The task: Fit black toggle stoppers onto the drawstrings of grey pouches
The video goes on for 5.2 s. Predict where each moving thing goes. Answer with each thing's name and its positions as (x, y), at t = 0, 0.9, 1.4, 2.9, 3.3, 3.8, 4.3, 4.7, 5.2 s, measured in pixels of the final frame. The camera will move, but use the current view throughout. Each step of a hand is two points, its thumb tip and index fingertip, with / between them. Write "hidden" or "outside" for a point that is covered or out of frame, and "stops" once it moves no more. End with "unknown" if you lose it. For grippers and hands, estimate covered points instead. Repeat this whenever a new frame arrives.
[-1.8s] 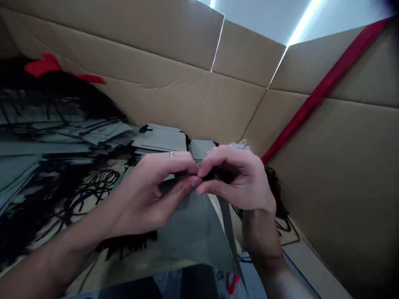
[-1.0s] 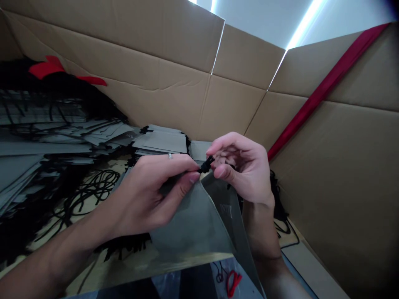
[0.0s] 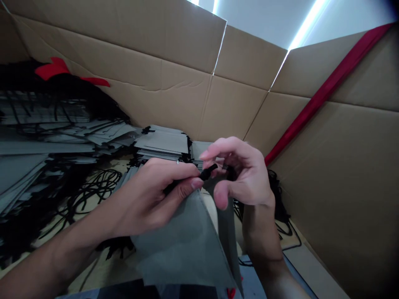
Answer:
grey drawstring pouch: (181, 239) (181, 242) (185, 240) (204, 240) (195, 217) (184, 197) (166, 185) (156, 194) (161, 195)
grey INTEX fabric piece: (228, 228) (222, 219) (225, 221) (241, 227) (249, 230) (235, 213) (220, 204) (208, 204) (218, 185)
left hand: (200, 181)/(189, 200) (195, 180)/(176, 199) (202, 182)/(184, 199) (201, 185)/(188, 208) (195, 164)/(182, 184) (186, 167)/(168, 174) (159, 150)/(156, 144) (149, 168)/(142, 164) (167, 146)/(155, 170)
right hand: (201, 200)/(202, 162) (194, 186)/(202, 171) (201, 183)/(205, 168) (206, 178)/(208, 173) (203, 187)/(207, 168) (206, 170)/(216, 174) (195, 158)/(199, 154) (183, 167)/(186, 162) (199, 164)/(202, 159)

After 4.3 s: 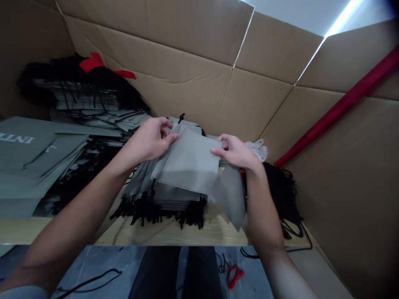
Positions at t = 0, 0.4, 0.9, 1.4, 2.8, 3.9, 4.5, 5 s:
grey drawstring pouch: (190, 162) (175, 176) (182, 174) (182, 174) hidden hidden hidden hidden
grey drawstring pouch: (219, 141) (219, 141) (219, 141) (219, 141) (202, 178) (204, 184) (196, 197) (203, 188)
grey INTEX fabric piece: (231, 195) (218, 195) (229, 180) (229, 179) (247, 201) (224, 201) (221, 209) (220, 209)
left hand: (178, 138)/(175, 133) (167, 156)/(161, 151) (189, 133)/(178, 153) (198, 137)/(186, 153) (215, 153)/(222, 146) (212, 153)/(224, 154) (211, 166)/(213, 168) (207, 163)/(209, 173)
right hand: (210, 150)/(214, 146) (197, 158)/(200, 154) (212, 158)/(215, 153) (210, 161)/(212, 156) (232, 149)/(234, 136) (225, 157)/(223, 152) (223, 169)/(221, 165) (220, 165)/(220, 162)

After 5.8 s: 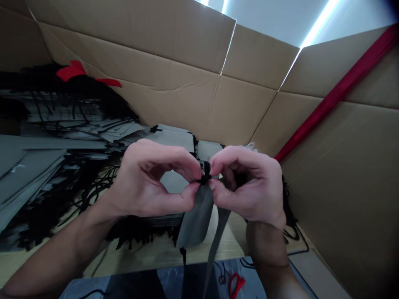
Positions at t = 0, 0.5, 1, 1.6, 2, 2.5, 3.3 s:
grey drawstring pouch: (196, 218) (193, 210) (199, 206) (190, 207) (191, 208) (190, 210) (191, 206)
grey INTEX fabric piece: (218, 235) (212, 231) (213, 216) (231, 229) (235, 223) (231, 222) (229, 217)
left hand: (199, 183)/(200, 184) (201, 182)/(204, 189) (216, 181)/(217, 158) (210, 173)/(215, 163) (212, 178)/(223, 167) (212, 178)/(224, 164) (209, 173)/(217, 161)
right hand: (213, 182)/(211, 179) (212, 181)/(211, 179) (217, 172)/(219, 172) (213, 159)/(217, 163) (215, 161)/(217, 164) (215, 164)/(217, 158) (214, 161)/(211, 159)

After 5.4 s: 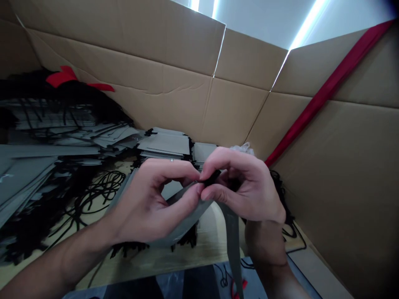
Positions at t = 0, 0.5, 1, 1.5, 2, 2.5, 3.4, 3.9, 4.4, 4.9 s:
grey drawstring pouch: (182, 218) (185, 224) (187, 212) (163, 248) (182, 221) (186, 214) (183, 225) (168, 238) (168, 231) (165, 230)
grey INTEX fabric piece: (233, 237) (235, 241) (233, 242) (237, 246) (227, 235) (220, 217) (237, 243) (227, 233) (211, 233) (218, 240)
left hand: (206, 190)/(200, 200) (208, 195)/(209, 209) (204, 189)/(208, 193) (199, 203)/(186, 223) (200, 181)/(201, 190) (198, 176)/(203, 177) (202, 180)/(205, 185) (201, 180)/(197, 198) (194, 180)/(196, 190) (194, 180)/(195, 183)
right hand: (192, 205)/(201, 186) (197, 208)/(212, 193) (187, 206)/(207, 187) (187, 217)/(206, 202) (193, 195)/(209, 164) (201, 174)/(209, 165) (201, 175)/(206, 171) (190, 192)/(199, 179) (186, 188)/(198, 183) (186, 192)/(195, 174)

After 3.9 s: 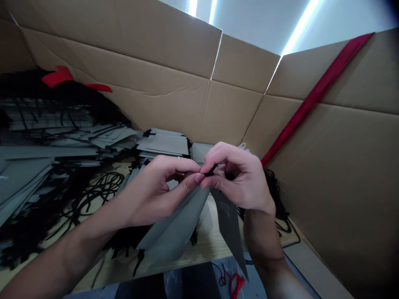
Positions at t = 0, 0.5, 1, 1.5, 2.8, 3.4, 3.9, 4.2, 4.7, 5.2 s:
grey drawstring pouch: (175, 231) (174, 225) (172, 224) (177, 218) (184, 211) (183, 220) (180, 222) (177, 226) (189, 218) (186, 217)
grey INTEX fabric piece: (229, 224) (215, 225) (222, 230) (215, 216) (224, 218) (229, 223) (224, 225) (223, 226) (223, 219) (237, 224)
left hand: (203, 177)/(199, 194) (197, 177)/(199, 186) (197, 177)/(198, 179) (197, 174)/(201, 167) (194, 174)/(202, 175) (195, 183)/(199, 181) (195, 180)/(195, 180) (197, 183)/(195, 182) (206, 183)/(216, 184) (207, 184)/(197, 205)
right hand: (193, 188)/(202, 176) (190, 185)/(201, 179) (189, 188)/(198, 171) (198, 177)/(206, 161) (209, 170)/(207, 174) (208, 174)/(204, 178) (206, 178)/(205, 185) (208, 181)/(208, 185) (218, 171)/(217, 174) (193, 197)/(207, 187)

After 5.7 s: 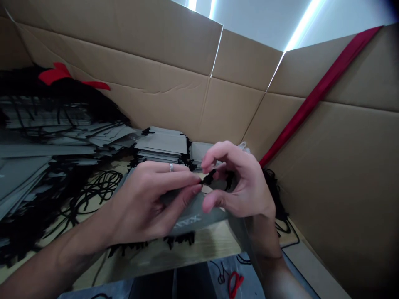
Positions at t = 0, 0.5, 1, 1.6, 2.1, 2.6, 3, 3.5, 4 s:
grey drawstring pouch: (190, 214) (193, 214) (193, 213) (190, 215) (185, 236) (195, 215) (189, 232) (188, 232) (188, 238)
grey INTEX fabric piece: (243, 231) (250, 238) (240, 226) (239, 228) (242, 225) (242, 215) (242, 221) stops
left hand: (197, 186)/(202, 196) (198, 186)/(200, 194) (194, 182)/(196, 195) (196, 185)/(200, 196) (198, 193)/(193, 213) (199, 185)/(200, 197) (200, 191)/(191, 213) (198, 187)/(200, 202) unknown
right hand: (185, 216)/(201, 175) (189, 207)/(205, 185) (202, 179)/(208, 177) (188, 209)/(203, 183) (190, 197)/(207, 188) (200, 192)/(208, 172) (205, 189)/(214, 180) (192, 216)/(205, 187) (197, 201)/(206, 187)

